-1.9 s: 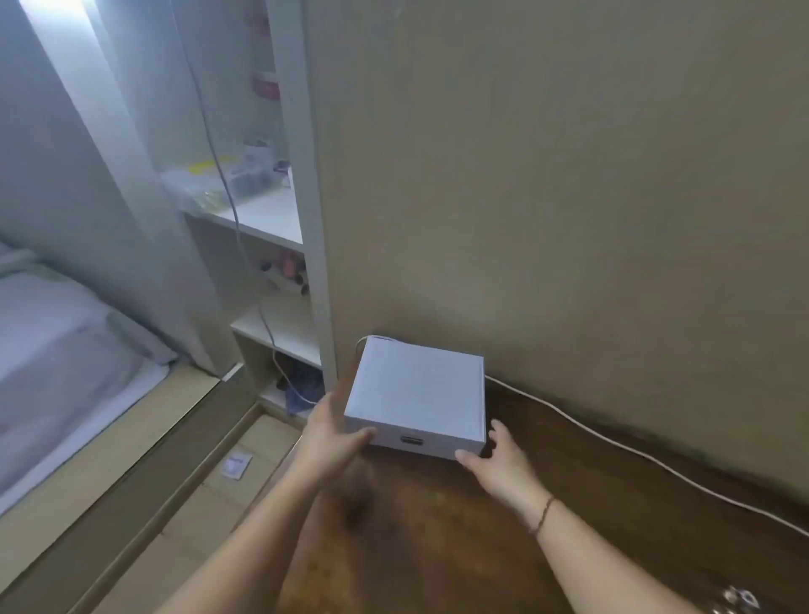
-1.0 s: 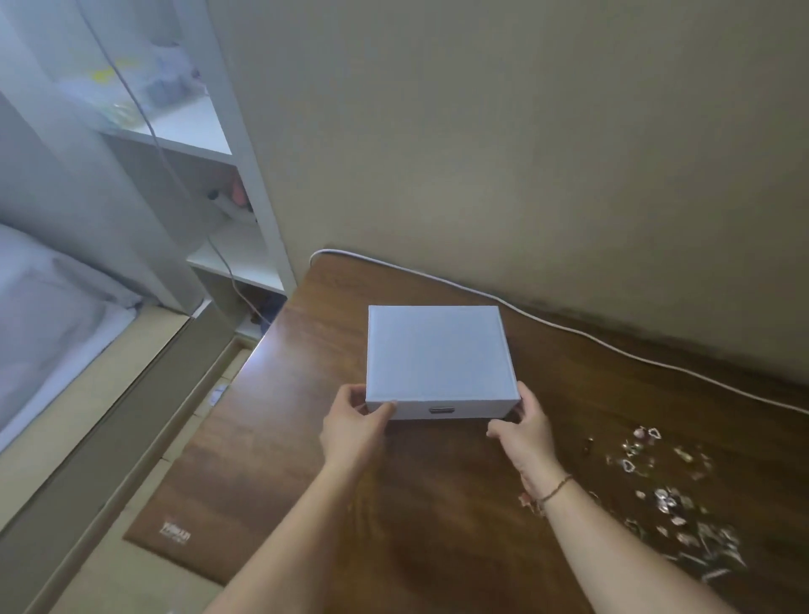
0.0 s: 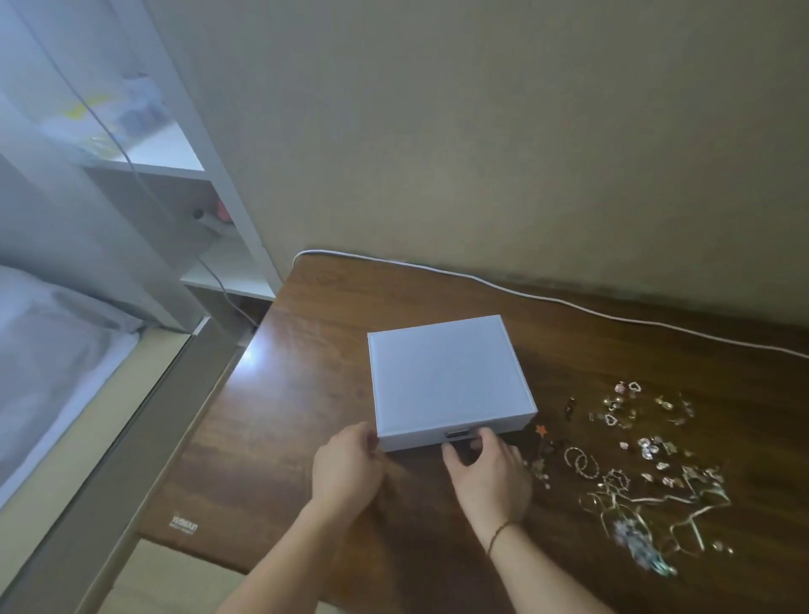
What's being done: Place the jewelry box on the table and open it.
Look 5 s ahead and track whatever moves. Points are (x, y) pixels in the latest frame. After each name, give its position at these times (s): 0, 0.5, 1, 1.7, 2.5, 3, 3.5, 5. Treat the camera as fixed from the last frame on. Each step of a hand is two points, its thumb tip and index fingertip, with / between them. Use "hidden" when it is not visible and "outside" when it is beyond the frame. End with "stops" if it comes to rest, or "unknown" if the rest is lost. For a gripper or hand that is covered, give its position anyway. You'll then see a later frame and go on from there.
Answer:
white jewelry box: (449, 382) (446, 383) (450, 386) (433, 352) (432, 344) stops
jewelry box insert tray: hidden hidden (453, 405) (453, 405) (453, 405) (453, 398) (451, 394) (578, 367)
left hand: (362, 454)/(377, 445) (389, 439)/(374, 447) (387, 392)/(367, 414) (365, 291)/(359, 272) (369, 363)/(364, 312) (368, 377)/(365, 330) (371, 367)/(368, 352) (486, 361)/(483, 380)
right hand: (446, 440)/(469, 434) (441, 436)/(463, 445) (441, 445)/(465, 441) (489, 413)/(511, 394) (400, 374)/(406, 365) (396, 372)/(408, 366) (398, 368)/(408, 366) (656, 392)/(662, 379)

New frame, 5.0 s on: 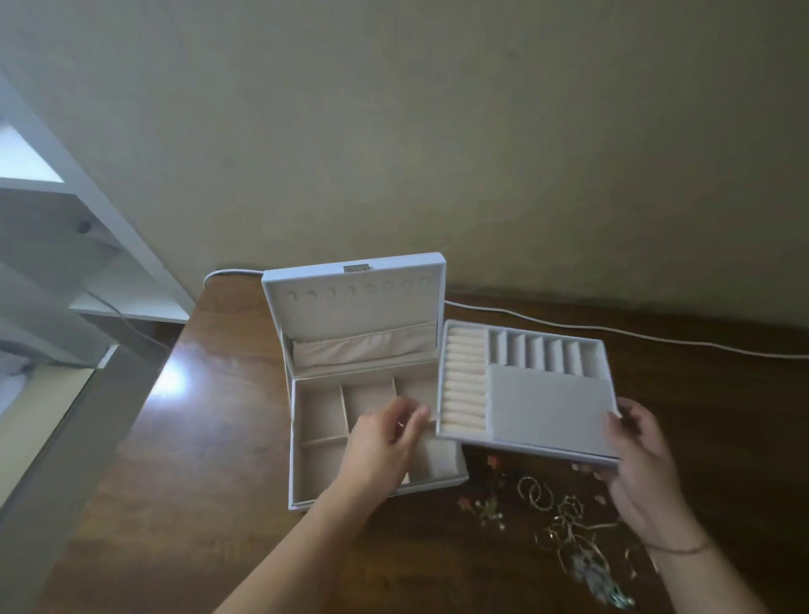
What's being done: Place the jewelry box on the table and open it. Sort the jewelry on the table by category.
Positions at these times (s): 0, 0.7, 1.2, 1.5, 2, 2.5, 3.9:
white jewelry box: (367, 386) (368, 383) (361, 352) (358, 341) stops
jewelry box insert tray: (526, 389) (496, 334) stops
mint green ribbon earring: (640, 532) (640, 532) (640, 532) (640, 532) (640, 532) (640, 532) (631, 580)
pair of twisted gold hoop earrings: (535, 492) (535, 492) (535, 492) (535, 492) (542, 494) hidden (572, 548)
left hand: (426, 406)/(424, 427) (435, 482)/(422, 487) (394, 447)/(385, 454) (415, 450)/(408, 421) (535, 478)/(512, 425) (593, 473)/(570, 414) outside/(595, 603)
right hand: (605, 420)/(610, 402) (538, 350)/(551, 323) (536, 368)/(554, 340) (564, 409)/(556, 390) (612, 497)/(602, 454) (583, 447)/(572, 410) (667, 588)/(654, 592)

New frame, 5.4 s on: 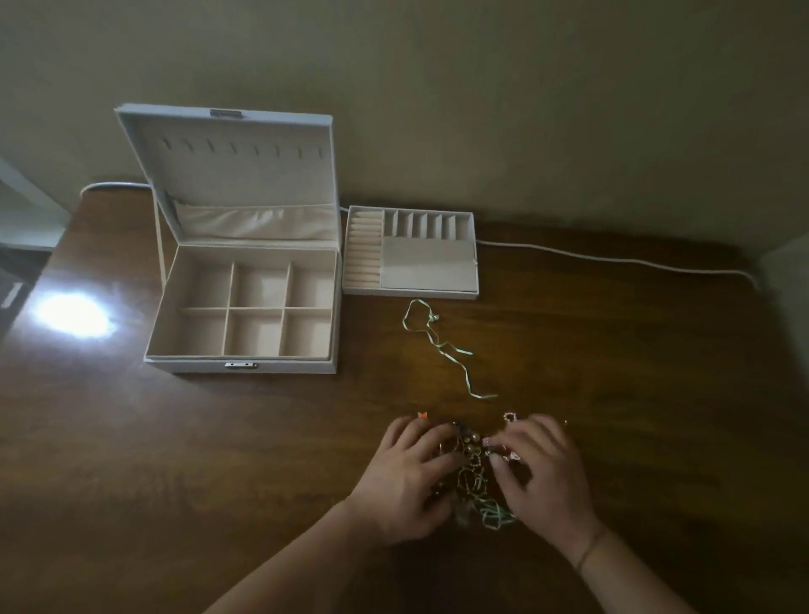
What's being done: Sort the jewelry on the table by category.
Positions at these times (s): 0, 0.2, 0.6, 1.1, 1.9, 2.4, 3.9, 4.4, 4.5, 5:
mint green ribbon earring: (488, 509) (488, 509) (549, 444) (435, 326) stops
left hand: (455, 499)/(467, 457) (470, 510)/(480, 471) (483, 468)/(487, 421) (475, 515)/(488, 474) (469, 463)/(474, 453) (395, 449)/(402, 436) (434, 515)/(435, 498) (434, 512)/(410, 501) (433, 517)/(406, 508) (433, 491)/(418, 493)
right hand: (494, 455)/(490, 446) (500, 546)/(507, 523) (572, 438)/(548, 432) (450, 334)/(430, 312) (548, 477)/(534, 464) (467, 479)/(462, 452) (473, 475)/(471, 468) (488, 460)/(482, 452) (489, 454)/(482, 446) (470, 454)/(465, 448)

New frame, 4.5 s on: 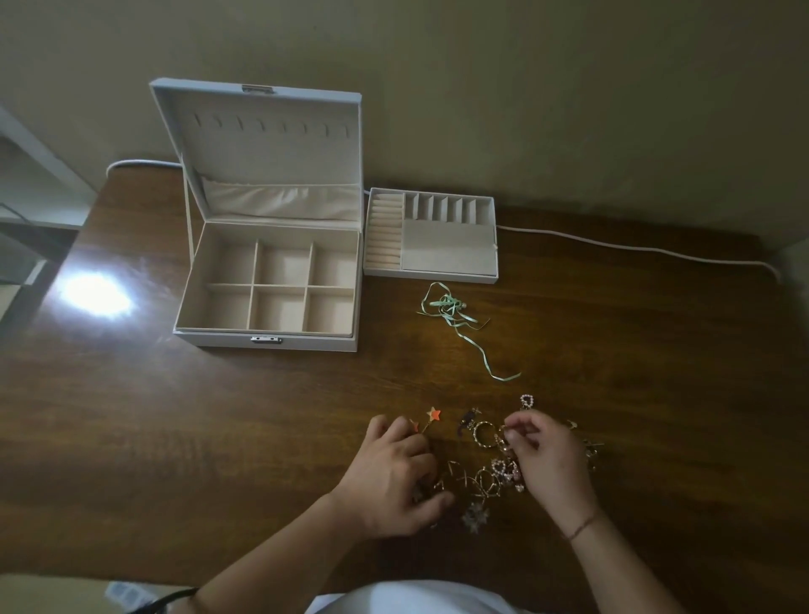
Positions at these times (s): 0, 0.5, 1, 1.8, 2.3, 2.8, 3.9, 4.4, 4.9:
mint green ribbon earring: (460, 329) (460, 329) (476, 346) (452, 329) stops
pair of twisted gold hoop earrings: (489, 434) (483, 436) (536, 355) (520, 314) stops
pair of beaded gold hoop earrings: (488, 481) (488, 481) (488, 481) (488, 481) (488, 481) (482, 477) (566, 328) (564, 316) (564, 316)
gold spiral dangle earrings: (450, 526) (450, 526) (450, 526) (450, 526) (450, 526) (450, 526) hidden hidden (492, 474)
left hand: (452, 490)/(424, 482) (452, 466)/(436, 468) (490, 363)/(498, 315) (449, 368)/(456, 347) (444, 485)/(456, 475) (451, 481)/(456, 478) (455, 493)/(467, 501) (465, 502)/(467, 498) (498, 475)/(506, 469)
right hand: (507, 434)/(500, 426) (487, 433)/(482, 427) (539, 346)/(532, 341) (528, 327)/(525, 309) (501, 512)/(498, 499) (490, 488)/(491, 487) (574, 325)/(570, 330) (565, 349)/(570, 327) (548, 440)/(517, 437)

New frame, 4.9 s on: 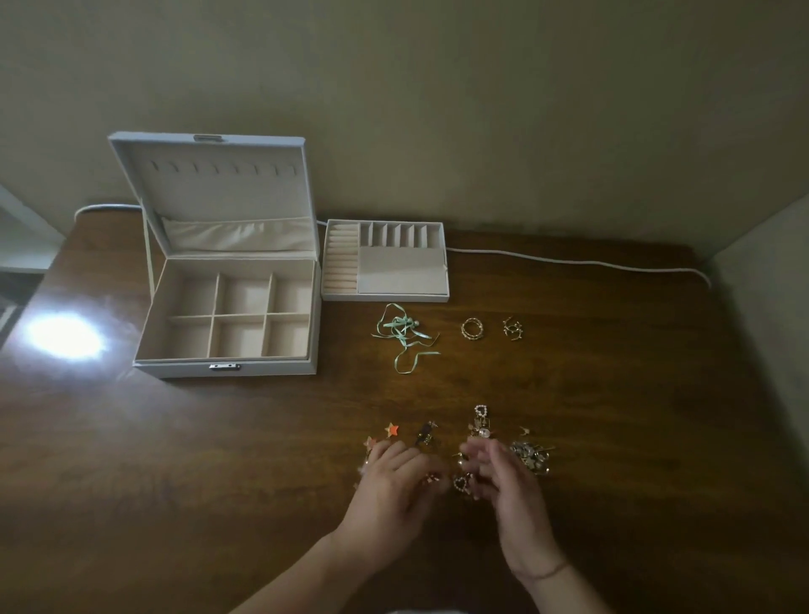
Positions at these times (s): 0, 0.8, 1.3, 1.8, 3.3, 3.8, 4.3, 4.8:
gold spiral dangle earrings: (434, 477) (484, 454) (548, 421) (571, 413) (559, 327) (572, 332) stops
left hand: (445, 481)/(452, 473) (471, 418)/(478, 409) (553, 415)/(549, 418) (583, 431)/(590, 411) (493, 444)/(496, 420) (488, 447)/(493, 425) (468, 446)/(477, 438) (459, 460)/(467, 441)
right hand: (492, 444)/(466, 444) (499, 417)/(469, 422) (544, 387)/(527, 383) (575, 384)/(551, 382) (546, 333)/(547, 305) (564, 337)/(562, 311) (508, 458)/(495, 437) (471, 476)/(462, 450)

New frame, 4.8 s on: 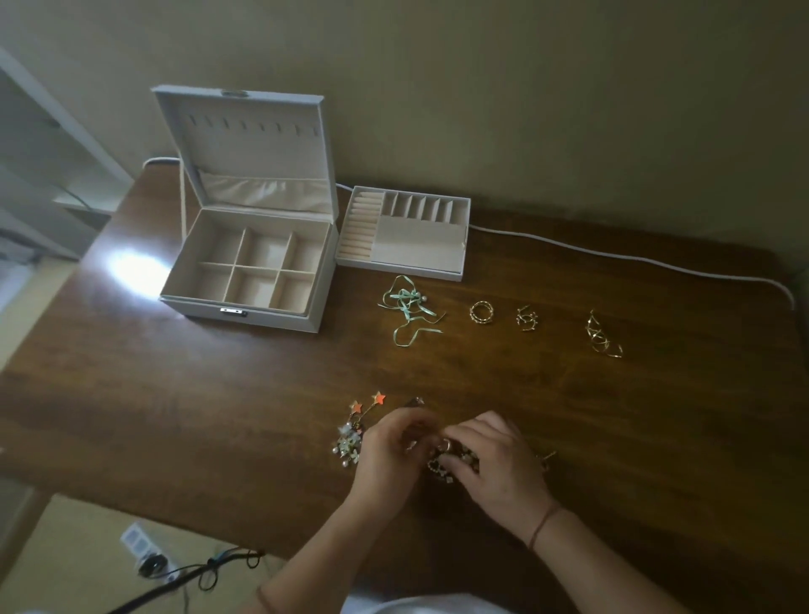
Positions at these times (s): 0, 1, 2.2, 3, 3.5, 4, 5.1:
round pink gem earrings: hidden (417, 456) (433, 455) (403, 346) (390, 353) stops
left hand: (432, 439)/(439, 421) (343, 466)/(339, 421) (395, 473)/(407, 453) (400, 482)/(423, 458) (358, 412)/(373, 402) (357, 425)/(369, 417) (375, 456)/(382, 420)
right hand: (440, 457)/(437, 430) (405, 461)/(405, 445) (421, 446)/(427, 436) (394, 343)/(404, 347) (431, 364)/(424, 351) (399, 444)/(410, 426) (477, 476)/(477, 455)

